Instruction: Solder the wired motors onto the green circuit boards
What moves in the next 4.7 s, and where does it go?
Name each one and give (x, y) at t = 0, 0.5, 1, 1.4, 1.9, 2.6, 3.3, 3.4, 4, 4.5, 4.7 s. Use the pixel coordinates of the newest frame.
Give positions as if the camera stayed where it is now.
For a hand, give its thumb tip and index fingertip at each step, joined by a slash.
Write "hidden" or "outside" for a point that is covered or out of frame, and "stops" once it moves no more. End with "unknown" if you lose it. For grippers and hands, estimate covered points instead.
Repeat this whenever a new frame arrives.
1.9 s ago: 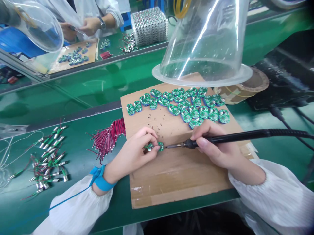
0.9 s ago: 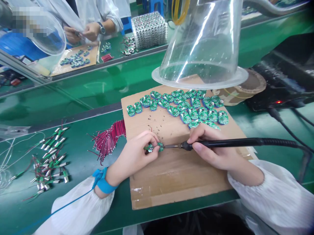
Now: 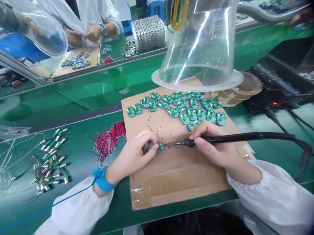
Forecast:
right hand: (194, 139)/(195, 142) (191, 139)/(194, 141) (191, 140)/(193, 142) (189, 140)/(192, 141) (189, 139)/(192, 140) (196, 136)/(196, 136) (196, 141)/(195, 143) (194, 142)/(194, 144) (190, 143)/(191, 144) (193, 140)/(193, 143) (193, 139)/(194, 143)

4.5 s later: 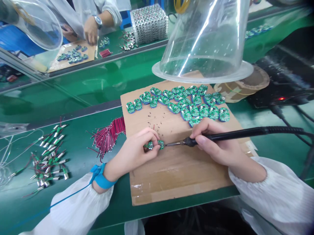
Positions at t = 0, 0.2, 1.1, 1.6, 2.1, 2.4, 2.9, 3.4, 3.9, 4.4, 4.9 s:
black soldering iron: (210, 138) (210, 138) (221, 129) (217, 128) (219, 124) (212, 128) (175, 142) (170, 150) (173, 155) (184, 153) (182, 181)
green circuit board: (160, 145) (161, 145) (95, 87) hidden hidden hidden hidden outside stops
small wired motor: (150, 146) (150, 146) (90, 91) hidden hidden hidden hidden outside stops
bunch of red wires: (108, 137) (108, 137) (108, 137) (108, 137) (108, 137) (108, 137) (113, 131) (118, 127) (119, 126) (109, 129) (106, 132)
left hand: (156, 147)/(157, 149) (156, 148)/(159, 149) (102, 115)/(93, 89) (138, 121)/(136, 110) (155, 142)/(162, 134) (108, 131)/(107, 121) (117, 135)/(110, 121) (129, 125)/(124, 111) (124, 129)/(124, 112) (114, 128)/(115, 116) (123, 125)/(121, 113)
right hand: (195, 137)/(195, 140) (195, 136)/(196, 140) (207, 122)/(206, 127) (208, 119)/(204, 123) (209, 119)/(203, 112) (201, 123)/(191, 121) (165, 143)/(157, 135) (160, 152)/(152, 139) (166, 177)/(153, 146) (174, 161)/(166, 144) (174, 198)/(161, 177)

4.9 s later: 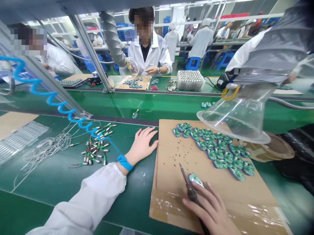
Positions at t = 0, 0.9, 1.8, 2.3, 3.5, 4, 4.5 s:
black soldering iron: (200, 214) (219, 221) (212, 200) (205, 185) (202, 180) (218, 183) (223, 185)
green circuit board: hidden hidden (190, 103) (190, 103) (190, 103) (190, 103) (176, 88)
green circuit board: hidden hidden (196, 104) (196, 104) (196, 104) (196, 104) (178, 89)
left hand: (156, 141)/(158, 132) (158, 154)/(167, 153) (140, 136)/(136, 125) (145, 131)/(144, 127) (135, 138)/(135, 138) (157, 109)/(155, 100) (168, 102)/(167, 100)
right hand: (188, 232)/(182, 199) outside/(201, 202) (196, 210)/(197, 185) (195, 185)/(193, 168) (196, 178)/(187, 164) (210, 180)/(205, 167) (213, 181)/(212, 170)

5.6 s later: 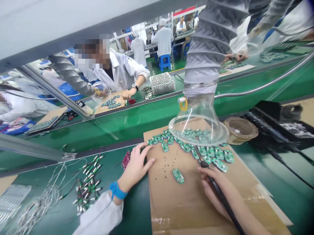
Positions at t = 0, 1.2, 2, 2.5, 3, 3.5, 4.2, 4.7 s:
black soldering iron: (214, 185) (186, 183) (194, 184) (197, 184) (199, 181) (215, 181) (210, 183) (208, 184)
left hand: (152, 158)/(152, 146) (122, 159)/(122, 160) (119, 161)/(119, 159) (136, 161)/(136, 159) (139, 163)/(141, 161) (168, 178)/(167, 177) (170, 180)/(169, 184) (169, 179)/(168, 183)
right hand: (204, 178)/(198, 168) (181, 181)/(171, 173) (184, 183)/(177, 172) (187, 179)/(181, 174) (189, 178)/(183, 173) (201, 177)/(202, 169) (199, 180)/(200, 178) (197, 181)/(197, 180)

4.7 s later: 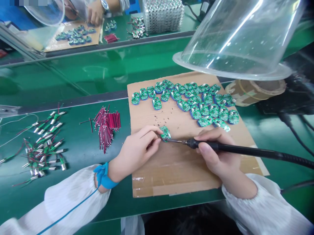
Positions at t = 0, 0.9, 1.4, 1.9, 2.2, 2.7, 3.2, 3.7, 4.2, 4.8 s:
black soldering iron: (214, 146) (213, 144) (229, 136) (175, 136) (173, 139) (171, 143) (187, 139) (216, 134) (196, 147) (197, 148)
green circuit board: (165, 133) (164, 134) (165, 134) (157, 146) (157, 146) (157, 146) (157, 146) (157, 146) (163, 140) (164, 141)
small wired motor: hidden hidden hidden hidden hidden (34, 135) (109, 133) (140, 135) hidden hidden
short red wire: (160, 138) (160, 138) (160, 135) (148, 127) stops
left hand: (158, 140)/(156, 145) (157, 140)/(155, 145) (157, 140)/(154, 146) (59, 127)/(62, 122) (54, 135)/(52, 133) (32, 129)/(26, 123) (103, 120)/(106, 120) (151, 132)/(150, 135) (167, 149)/(168, 149) (169, 147)/(166, 150)
right hand: (198, 143)/(198, 141) (197, 142)/(197, 140) (218, 131)/(215, 129) (167, 134)/(159, 132) (166, 140)/(158, 137) (165, 144)/(154, 139) (174, 138)/(166, 133) (197, 131)/(198, 120) (176, 148)/(174, 144) (177, 148)/(176, 149)

